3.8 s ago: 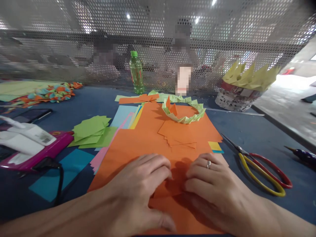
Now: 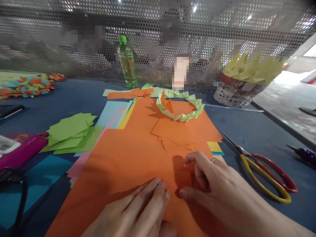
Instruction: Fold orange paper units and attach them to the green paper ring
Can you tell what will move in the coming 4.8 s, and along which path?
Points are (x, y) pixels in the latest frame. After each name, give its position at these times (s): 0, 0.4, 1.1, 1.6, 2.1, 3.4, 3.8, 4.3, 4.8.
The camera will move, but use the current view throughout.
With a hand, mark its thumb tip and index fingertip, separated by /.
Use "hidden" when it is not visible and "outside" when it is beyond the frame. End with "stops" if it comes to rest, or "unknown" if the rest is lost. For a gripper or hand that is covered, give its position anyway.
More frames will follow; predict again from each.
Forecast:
small orange paper square: (173, 180) (172, 181) (171, 181) (170, 182) (171, 185) hidden (167, 184) (153, 188) (164, 180)
right hand: (184, 188)/(189, 172) (186, 186)/(192, 177) (183, 186)/(187, 167) (187, 184)/(190, 171) (189, 182)/(189, 168) unknown

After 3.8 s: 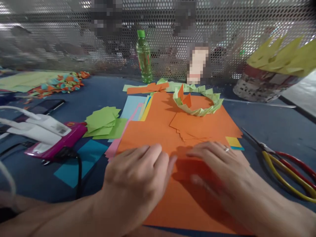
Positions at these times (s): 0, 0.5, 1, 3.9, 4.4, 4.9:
small orange paper square: (190, 169) (179, 169) (188, 165) hidden hidden (186, 163)
green paper ring: (198, 101) (198, 101) (198, 101) (219, 110) (219, 109) (220, 101)
left hand: (170, 155)/(159, 175) (161, 155)/(162, 158) unknown
right hand: (195, 171)/(190, 161) (201, 171)/(189, 177) (206, 189)/(192, 192) (205, 59)/(208, 56) (205, 61)/(208, 58) (209, 92)/(205, 87)

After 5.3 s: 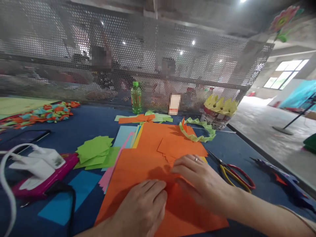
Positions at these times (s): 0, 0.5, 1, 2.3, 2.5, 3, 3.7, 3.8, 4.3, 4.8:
small orange paper square: (173, 182) (174, 184) (175, 187) (173, 185) (172, 185) (172, 184) (176, 185) (177, 185) (179, 184) (176, 191)
left hand: (163, 201)/(167, 200) (169, 203)/(171, 200) (168, 206)/(172, 203) (164, 216)/(170, 216) (163, 214)/(169, 216) (174, 212)/(175, 205) (174, 211)/(173, 206) (174, 211)/(173, 206) (175, 212)/(176, 207) (176, 223)/(178, 211)
right hand: (179, 176)/(171, 175) (183, 191)/(178, 201) (184, 198)/(179, 200) (178, 192)/(183, 199) (178, 191)/(183, 199) (179, 192)/(184, 199) (189, 196)/(186, 187) (192, 196)/(186, 186) (198, 184)/(184, 181) (191, 205)/(187, 207)

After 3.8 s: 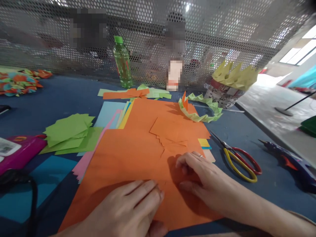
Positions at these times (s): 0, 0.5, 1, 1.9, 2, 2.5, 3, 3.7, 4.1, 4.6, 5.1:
small orange paper square: (170, 172) (174, 173) (169, 182) (169, 173) (168, 172) (167, 171) (168, 171) (168, 171) (171, 174) (173, 174) (169, 176)
left hand: (164, 210)/(165, 197) (165, 217)/(168, 202) (165, 231)/(169, 208) (172, 219)/(172, 204) (171, 214)/(172, 203) (165, 209)/(168, 198) (170, 207)/(173, 193) (169, 217)/(169, 200) (170, 222)/(168, 202) (168, 220)/(167, 199) (173, 235)/(175, 200)
right hand: (188, 182)/(182, 174) (197, 171)/(180, 168) (186, 197)/(181, 196) (181, 185)/(185, 187) (181, 182)/(185, 186) (182, 184)/(188, 187) (183, 183)/(190, 187) (190, 181)/(182, 172) (202, 171)/(185, 162) (192, 171)/(183, 180) (186, 190)/(180, 195)

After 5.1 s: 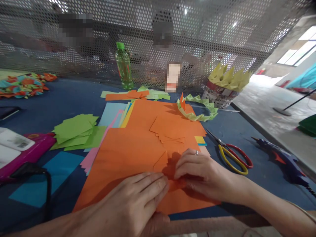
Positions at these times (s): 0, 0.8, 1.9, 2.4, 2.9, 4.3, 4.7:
small orange paper square: (167, 168) (166, 168) (167, 166) (169, 167) (170, 166) (167, 173) (167, 174)
left hand: (169, 214)/(172, 189) (168, 210)/(170, 192) (175, 217)/(175, 190) (171, 216)/(178, 191) (172, 213)/(179, 193) (155, 178)/(163, 182) (164, 191)/(168, 187)
right hand: (182, 180)/(177, 184) (173, 177)/(177, 176) (172, 176)/(178, 173) (178, 172)/(183, 167) (186, 168)/(183, 165) (178, 180)/(178, 185) (171, 192)/(173, 187)

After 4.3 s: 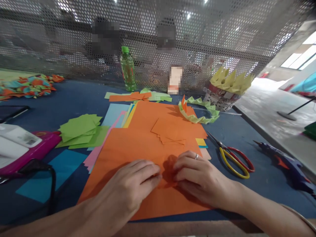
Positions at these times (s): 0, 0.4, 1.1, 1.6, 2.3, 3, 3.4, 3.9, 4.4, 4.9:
left hand: (156, 178)/(163, 183) (164, 192)/(169, 188) (162, 177)/(163, 186) (163, 174)/(164, 184) (163, 174)/(165, 181) (164, 200)/(172, 188) (159, 202)/(167, 190) (155, 201)/(164, 193) (140, 171)/(168, 164) (152, 173)/(163, 173)
right hand: (178, 181)/(178, 186) (171, 192)/(173, 188) (195, 180)/(182, 193) (196, 183)/(183, 194) (191, 186)/(177, 191) (188, 188)/(177, 193) (188, 189)/(180, 194) (191, 189)/(184, 197) (195, 192)/(181, 194) (180, 194)/(177, 191)

